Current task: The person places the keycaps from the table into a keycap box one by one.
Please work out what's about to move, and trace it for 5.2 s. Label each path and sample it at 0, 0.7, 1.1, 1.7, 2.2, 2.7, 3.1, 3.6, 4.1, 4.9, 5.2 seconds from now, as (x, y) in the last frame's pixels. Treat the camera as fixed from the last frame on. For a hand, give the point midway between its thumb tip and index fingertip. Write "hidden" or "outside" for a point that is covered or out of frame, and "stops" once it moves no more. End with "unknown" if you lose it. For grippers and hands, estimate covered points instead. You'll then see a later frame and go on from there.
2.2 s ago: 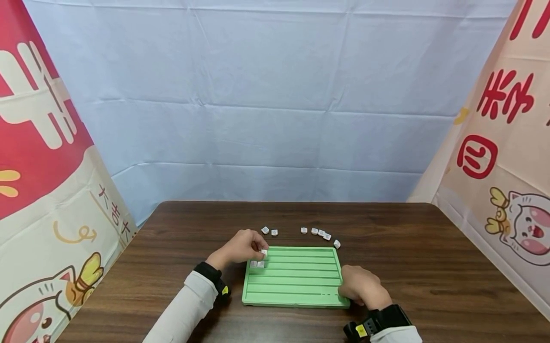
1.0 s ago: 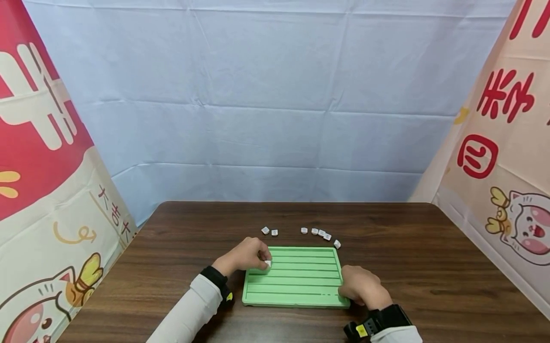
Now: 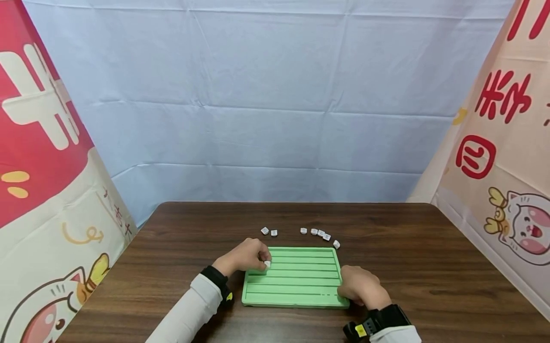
left hand: (275, 265) (274, 265) (273, 252) (273, 247) (273, 242) (274, 235) (272, 233) (275, 231) (277, 234) (268, 237) (268, 237)

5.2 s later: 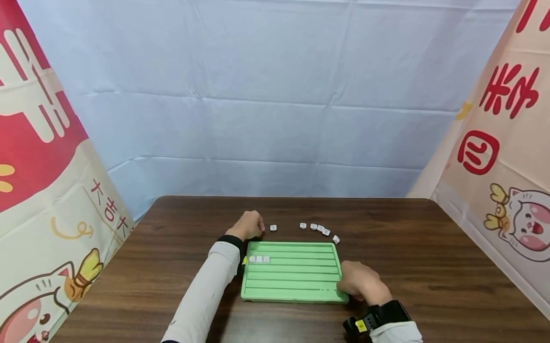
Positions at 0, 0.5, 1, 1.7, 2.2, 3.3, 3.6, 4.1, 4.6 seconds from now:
left hand: (267, 232) (270, 229) (273, 223) (274, 228) (274, 234) (274, 239) (273, 241) stops

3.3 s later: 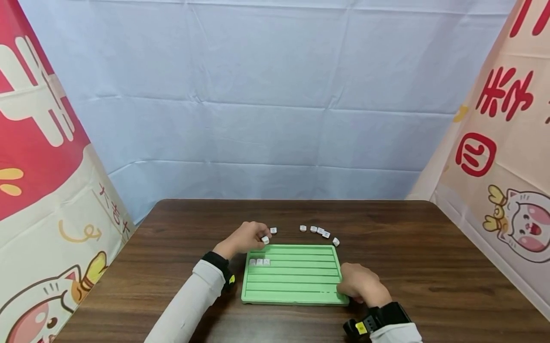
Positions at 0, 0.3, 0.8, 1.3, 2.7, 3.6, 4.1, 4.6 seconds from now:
small white keycap: (266, 240) (266, 242) (267, 243) (270, 243) (274, 259) stops
left hand: (274, 242) (273, 243) (274, 245) (276, 246) (282, 263) (281, 264) (281, 264) (285, 257)

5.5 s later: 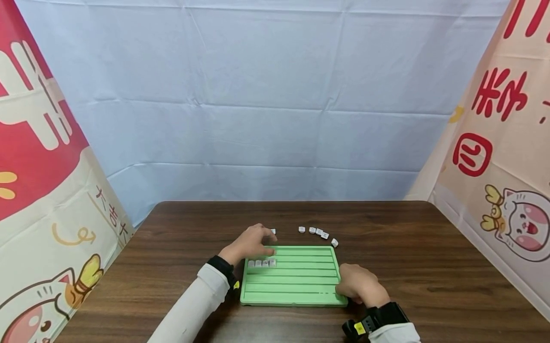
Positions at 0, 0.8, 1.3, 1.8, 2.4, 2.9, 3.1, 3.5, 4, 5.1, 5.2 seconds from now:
left hand: (282, 247) (284, 236) (284, 233) (285, 236) (278, 237) (277, 238) (277, 237) (278, 233) (279, 228) (280, 238) (280, 240)

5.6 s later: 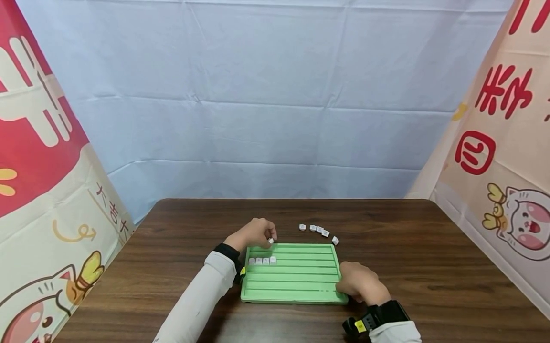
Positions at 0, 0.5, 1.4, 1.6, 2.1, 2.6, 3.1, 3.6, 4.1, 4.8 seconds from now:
small white keycap: (271, 240) (272, 241) (278, 245) (278, 245) (279, 247) (281, 255) (280, 260) stops
left hand: (279, 244) (280, 244) (286, 247) (287, 248) (288, 250) (288, 257) stops

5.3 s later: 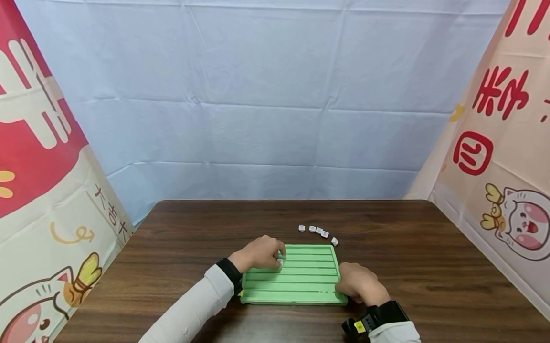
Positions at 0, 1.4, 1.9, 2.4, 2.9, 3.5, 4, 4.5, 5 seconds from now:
left hand: (290, 260) (265, 252) (255, 255) (254, 264) stops
right hand: (351, 289) (351, 290) (350, 289) (351, 289) (350, 289) (351, 288) (350, 289) (351, 288) (346, 268)

